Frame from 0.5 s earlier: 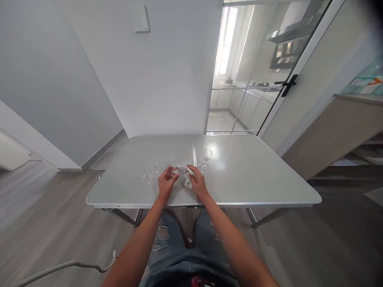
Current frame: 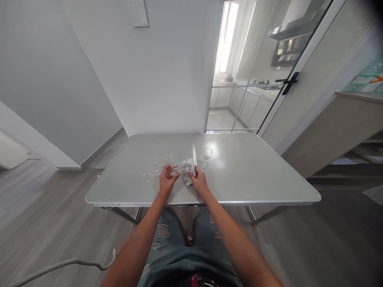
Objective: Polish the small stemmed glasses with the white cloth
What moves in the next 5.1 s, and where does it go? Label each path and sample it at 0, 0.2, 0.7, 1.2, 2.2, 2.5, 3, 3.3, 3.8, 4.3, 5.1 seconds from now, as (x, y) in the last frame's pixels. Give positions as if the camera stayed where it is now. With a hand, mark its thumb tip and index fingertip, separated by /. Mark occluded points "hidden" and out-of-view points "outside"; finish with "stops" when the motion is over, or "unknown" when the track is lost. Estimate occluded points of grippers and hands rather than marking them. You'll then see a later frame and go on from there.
right hand: (188, 173)/(188, 169) (190, 171)/(190, 168) (188, 173)/(187, 170) (190, 172)/(188, 169) (189, 175)/(187, 172) (192, 175)/(190, 173) (191, 179)/(187, 171) (189, 181)/(183, 171) (188, 181)/(183, 169) (188, 179)/(185, 164) (184, 183)/(177, 168)

